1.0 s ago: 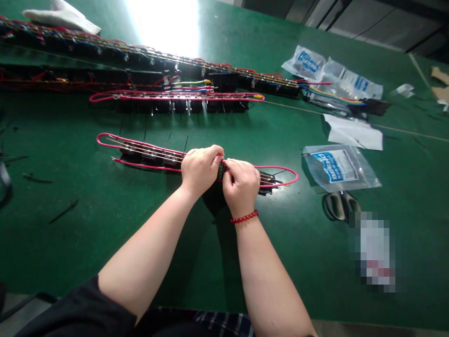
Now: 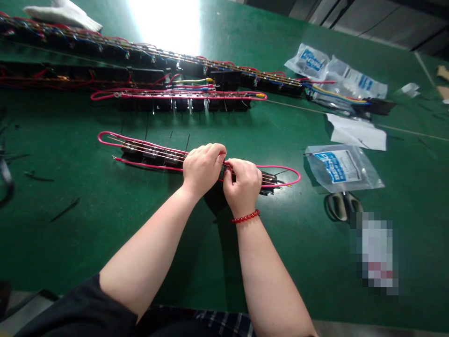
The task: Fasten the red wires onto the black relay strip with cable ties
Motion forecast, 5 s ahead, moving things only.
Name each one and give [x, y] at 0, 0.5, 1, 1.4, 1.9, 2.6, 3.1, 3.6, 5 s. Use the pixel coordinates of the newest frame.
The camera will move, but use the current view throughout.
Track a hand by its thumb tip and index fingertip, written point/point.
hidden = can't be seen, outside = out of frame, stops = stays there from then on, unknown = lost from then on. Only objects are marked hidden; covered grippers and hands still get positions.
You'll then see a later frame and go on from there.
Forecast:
black relay strip with red wires: [198, 168] [198, 167] [199, 168] [194, 165] [193, 164] [196, 165] [197, 165] [197, 165] [189, 164]
left hand: [222, 152]/[223, 155] [219, 154]/[223, 152] [219, 158]/[224, 155] stops
right hand: [228, 169]/[224, 163] [227, 169]/[223, 162] [228, 167]/[225, 161] [228, 167]/[227, 161] [229, 158]/[225, 155] [232, 155]/[227, 157] [232, 153]/[227, 156] [229, 153]/[224, 152] [258, 216]/[257, 216]

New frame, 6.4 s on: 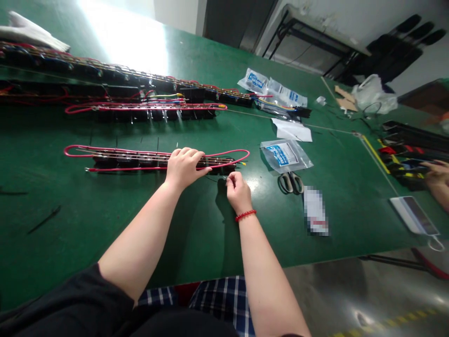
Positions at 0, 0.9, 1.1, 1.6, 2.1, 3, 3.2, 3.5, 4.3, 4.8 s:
black relay strip with red wires: [161, 161] [159, 158] [163, 160] [166, 160] [172, 154] stops
black cable tie: [224, 179] [212, 144] [214, 143] [215, 145] [217, 141] stops
left hand: [210, 167]/[204, 156] [208, 165]/[202, 155] [208, 165]/[201, 155] [207, 162]/[201, 155] [208, 152]/[203, 154] [208, 154]/[207, 153] [210, 157]/[208, 152] [210, 157]/[208, 152] [210, 153]/[207, 149] [210, 153]/[207, 149]
right hand: [229, 179]/[228, 179] [220, 147]/[218, 147] [220, 147]/[217, 147] [219, 148]/[216, 148] [218, 147]/[216, 147] [215, 151]/[213, 146] [218, 153]/[213, 148] stops

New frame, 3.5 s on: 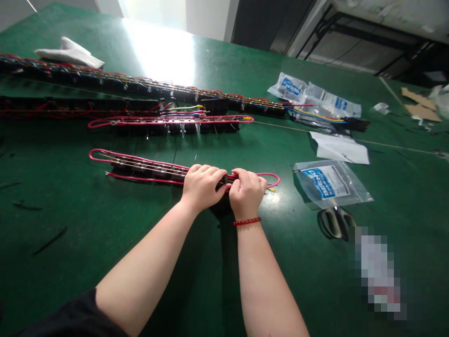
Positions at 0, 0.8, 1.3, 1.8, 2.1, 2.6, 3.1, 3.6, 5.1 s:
black cable tie: [236, 166] [237, 164] [237, 163] [239, 162] [239, 160] [244, 161] [243, 160] [244, 160] [239, 160]

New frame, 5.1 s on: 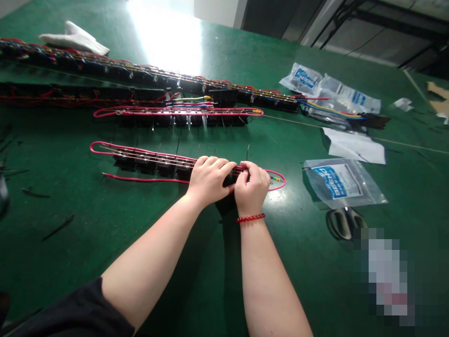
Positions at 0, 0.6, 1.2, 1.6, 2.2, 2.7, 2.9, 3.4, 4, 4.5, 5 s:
black cable tie: [248, 155] [248, 156] hidden hidden [257, 157] [260, 156] [261, 156] [259, 155] [257, 161] [246, 172] [243, 174]
right hand: [247, 172]/[239, 164] [247, 170]/[239, 163] [245, 165]/[240, 160] [245, 166]/[243, 162] [246, 167]/[244, 160] [247, 166]/[245, 162] [249, 167]/[246, 162] [248, 168]/[248, 161] [254, 167]/[254, 163] [257, 171]/[255, 168] [250, 176]/[246, 175]

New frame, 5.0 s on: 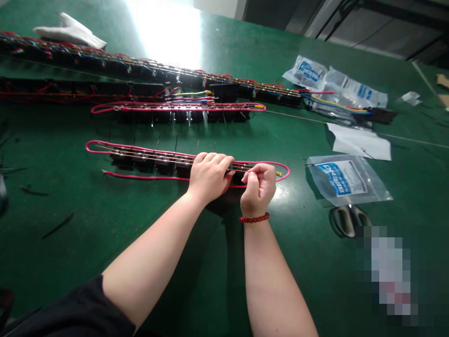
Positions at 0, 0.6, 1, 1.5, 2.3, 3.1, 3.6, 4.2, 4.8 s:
left hand: [232, 170]/[233, 161] [232, 170]/[233, 161] [233, 169]/[233, 161] [227, 167]/[225, 164] [227, 168]/[226, 164] [225, 170]/[231, 148] [228, 168]/[233, 161] [227, 169]/[234, 156] [227, 169]/[234, 161]
right hand: [252, 173]/[249, 172] [251, 174]/[248, 171] [243, 169]/[241, 169] [232, 171]/[230, 173] [233, 170]/[231, 171] [234, 168]/[231, 167] [235, 166]/[236, 166] [236, 166]/[237, 171] [237, 166]/[238, 171]

